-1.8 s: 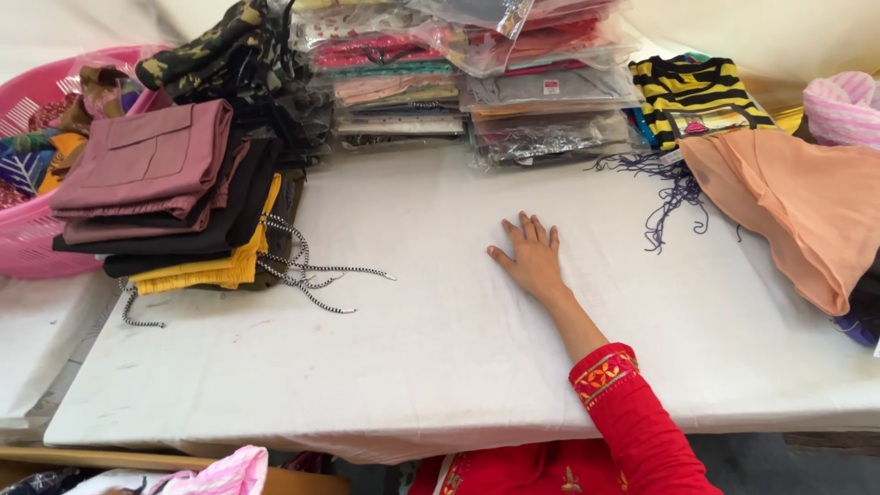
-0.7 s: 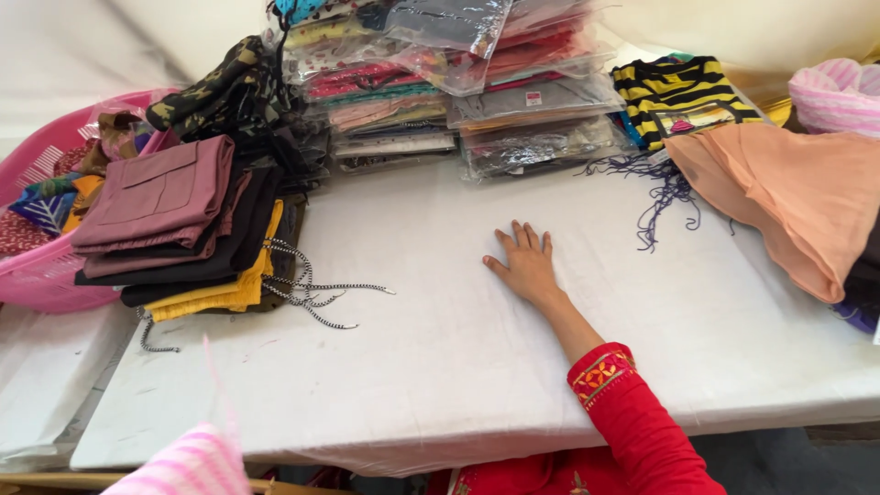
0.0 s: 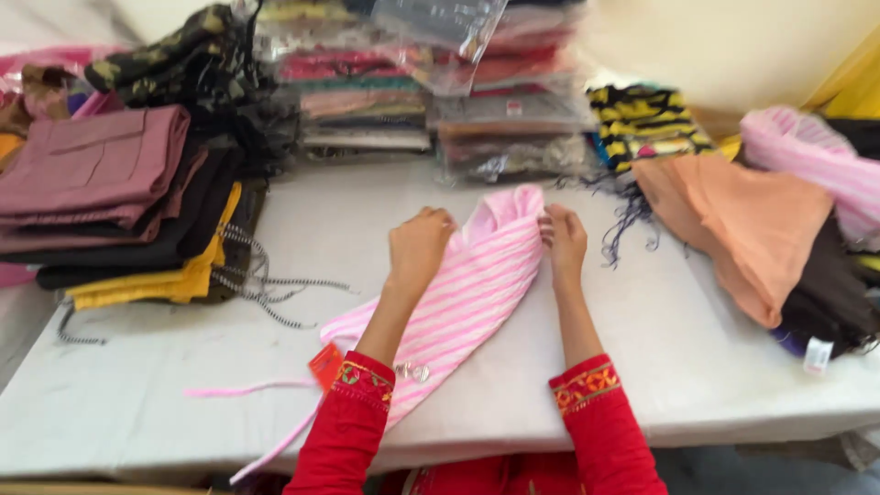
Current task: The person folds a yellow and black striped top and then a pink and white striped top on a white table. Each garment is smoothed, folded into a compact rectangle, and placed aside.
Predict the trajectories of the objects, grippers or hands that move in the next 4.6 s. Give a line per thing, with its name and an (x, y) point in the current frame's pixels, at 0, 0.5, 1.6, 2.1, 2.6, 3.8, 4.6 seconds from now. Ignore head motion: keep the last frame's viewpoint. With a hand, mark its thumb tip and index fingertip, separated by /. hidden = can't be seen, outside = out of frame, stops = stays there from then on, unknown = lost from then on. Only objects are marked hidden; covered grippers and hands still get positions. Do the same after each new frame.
pink and white striped top: (454, 302) (487, 297) (464, 371) (431, 397) (374, 393) (430, 348) (446, 345)
left hand: (455, 226)/(451, 226) (400, 314)/(401, 302) (279, 480)/(290, 447) (210, 407)/(191, 399) (128, 336)/(97, 337) (327, 314)/(320, 269) (334, 282)/(324, 259)
right hand: (565, 208)/(547, 212) (598, 199)/(610, 208) (636, 440)/(631, 412) (592, 461)/(588, 443) (471, 455)/(472, 436) (597, 297)/(583, 272) (513, 254)/(508, 226)

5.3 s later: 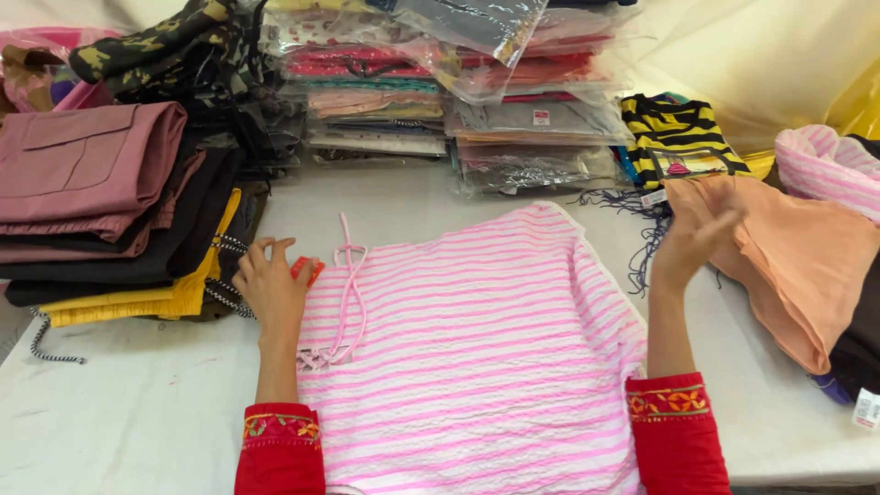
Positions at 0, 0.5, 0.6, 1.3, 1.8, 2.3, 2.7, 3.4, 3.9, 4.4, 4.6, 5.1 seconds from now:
pink and white striped top: (465, 360) (449, 359) (450, 359) (470, 333) (470, 334) (478, 341) (481, 342) (459, 334) (458, 340) stops
left hand: (317, 263)/(294, 245) (346, 283)/(331, 266) (351, 284)/(337, 274) (367, 229)/(360, 220) (415, 244)/(405, 220) (459, 284)/(435, 243) (458, 284)/(437, 243) (515, 299)/(506, 284) (518, 306)/(505, 288) stops
right hand: (670, 200)/(708, 184) (526, 254)/(554, 219) (525, 252)/(556, 215) (571, 226)/(583, 202) (527, 247)/(545, 214) (530, 261)/(552, 221) (589, 334)/(607, 281) (545, 362)/(544, 337) (608, 323)/(604, 317) (596, 348)/(596, 330) (633, 319)/(614, 307) (652, 250)/(673, 229)

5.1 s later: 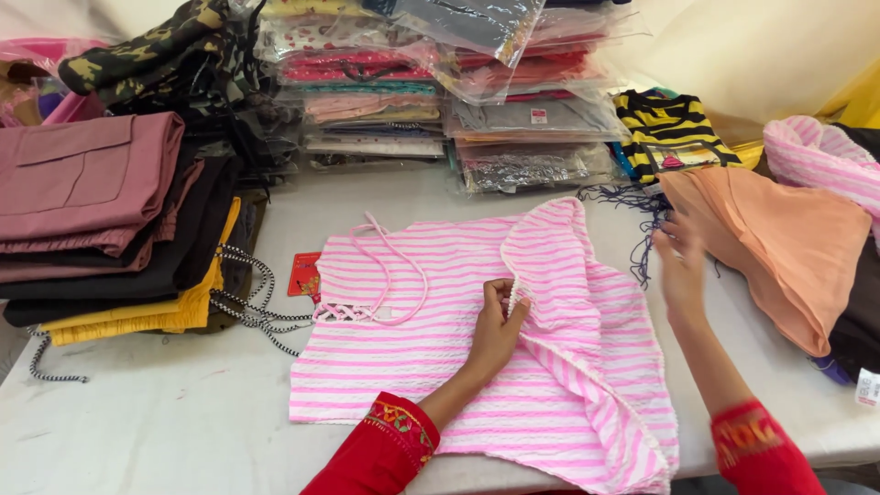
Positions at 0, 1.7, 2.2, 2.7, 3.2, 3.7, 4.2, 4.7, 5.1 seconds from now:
pink and white striped top: (467, 337) (472, 331) (468, 331) (468, 330) (470, 336) (490, 296) (486, 300) (496, 298) (503, 301)
right hand: (650, 239)/(670, 218) (572, 260)/(577, 233) (573, 260)/(577, 235) (576, 260)/(579, 235) (558, 284)/(571, 238) (597, 233)/(590, 198) (538, 267)/(559, 226) (601, 375)/(592, 315) (630, 442)/(599, 389)

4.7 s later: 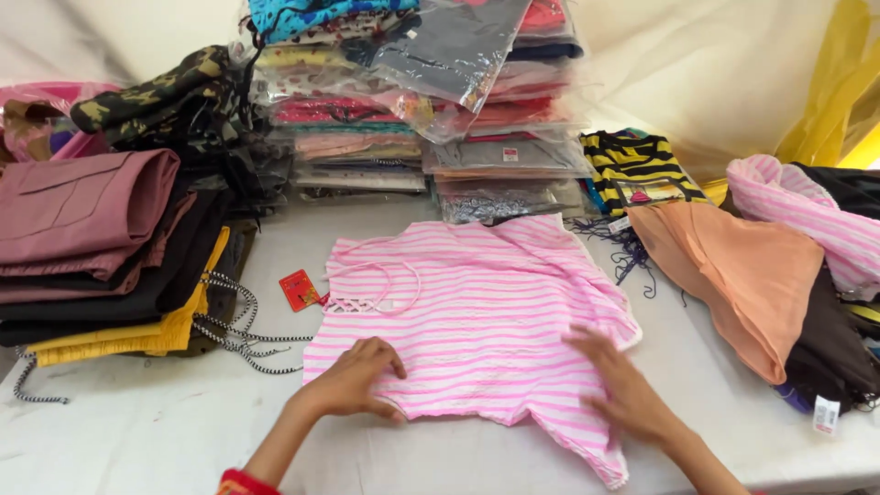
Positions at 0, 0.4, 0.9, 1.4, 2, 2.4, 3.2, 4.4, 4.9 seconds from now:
pink and white striped top: (474, 323) (481, 326) (516, 352) (505, 355) (499, 357) (501, 355) (504, 345) (503, 323) (503, 322)
left hand: (394, 410)/(390, 371) (353, 383)/(373, 358) (346, 454)/(373, 418) (347, 457)/(370, 421) (348, 476)/(370, 428) (351, 478)/(370, 425) (333, 435)/(346, 415) (333, 414)/(330, 382) (341, 422)/(342, 387)
right hand: (573, 397)/(565, 339) (603, 464)/(572, 412) (659, 467)/(644, 408) (558, 248)/(555, 235) (554, 241)/(573, 212) (536, 261)/(545, 232) (688, 465)/(671, 403) (690, 350)/(672, 326) (648, 336)/(682, 302)

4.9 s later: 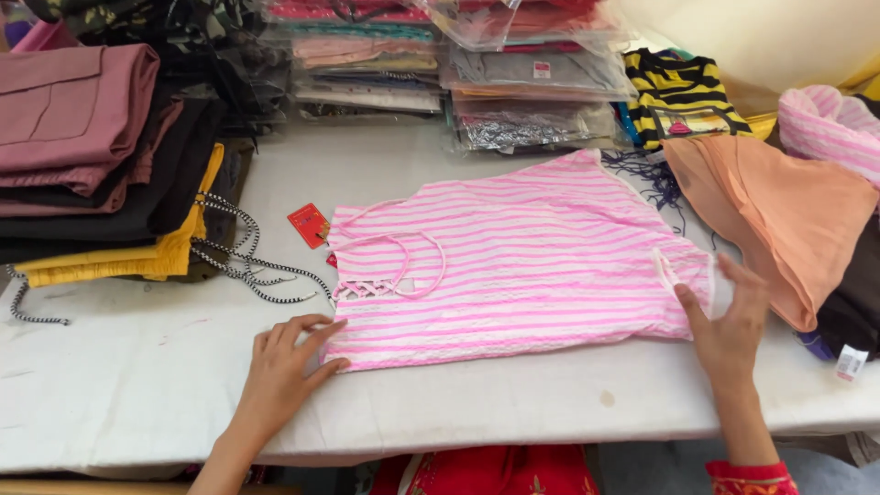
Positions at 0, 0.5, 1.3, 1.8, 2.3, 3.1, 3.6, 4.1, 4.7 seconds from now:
pink and white striped top: (520, 272) (520, 271) (519, 271) (518, 278) (513, 284) (511, 299) (514, 295) stops
left hand: (344, 366)/(345, 331) (384, 392)/(398, 351) (377, 220)/(378, 193) (363, 233)/(370, 209) (355, 237)/(370, 229) (363, 267)/(366, 246) (430, 264)/(422, 228) (446, 280)/(427, 276) (446, 338)/(438, 324)
right hand: (673, 295)/(715, 260) (566, 353)/(564, 298) (554, 196)/(558, 169) (548, 214)/(551, 171) (555, 193)/(546, 188) (647, 264)/(635, 254) (578, 230)/(577, 199) (699, 211)/(700, 208) (665, 269)/(683, 259)

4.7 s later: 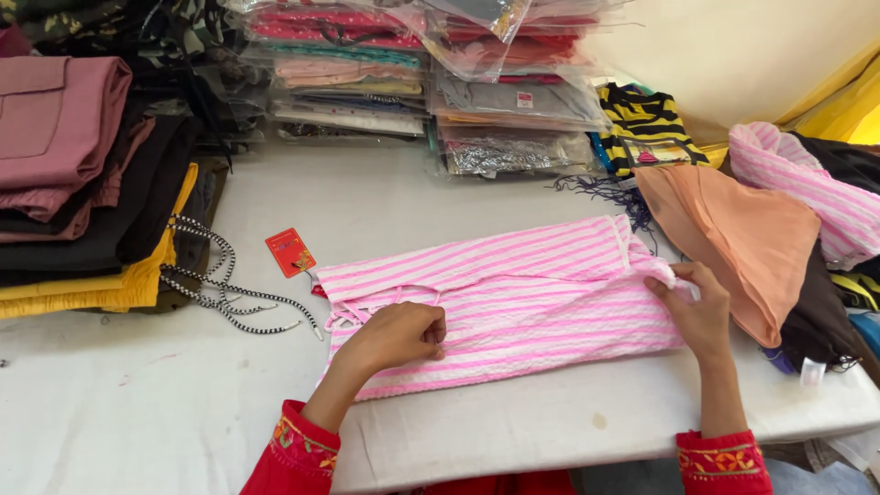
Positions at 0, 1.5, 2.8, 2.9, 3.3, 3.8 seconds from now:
pink and white striped top: (509, 305) (501, 307) (490, 314) stops
left hand: (440, 357)/(432, 342) (617, 305)/(597, 259) (615, 309)/(595, 265) (617, 311)/(598, 267) stops
right hand: (646, 284)/(662, 273) (651, 287)/(675, 276) (634, 247)/(642, 239) (658, 233)/(668, 227) (620, 240)/(654, 202) (649, 263)/(671, 241)

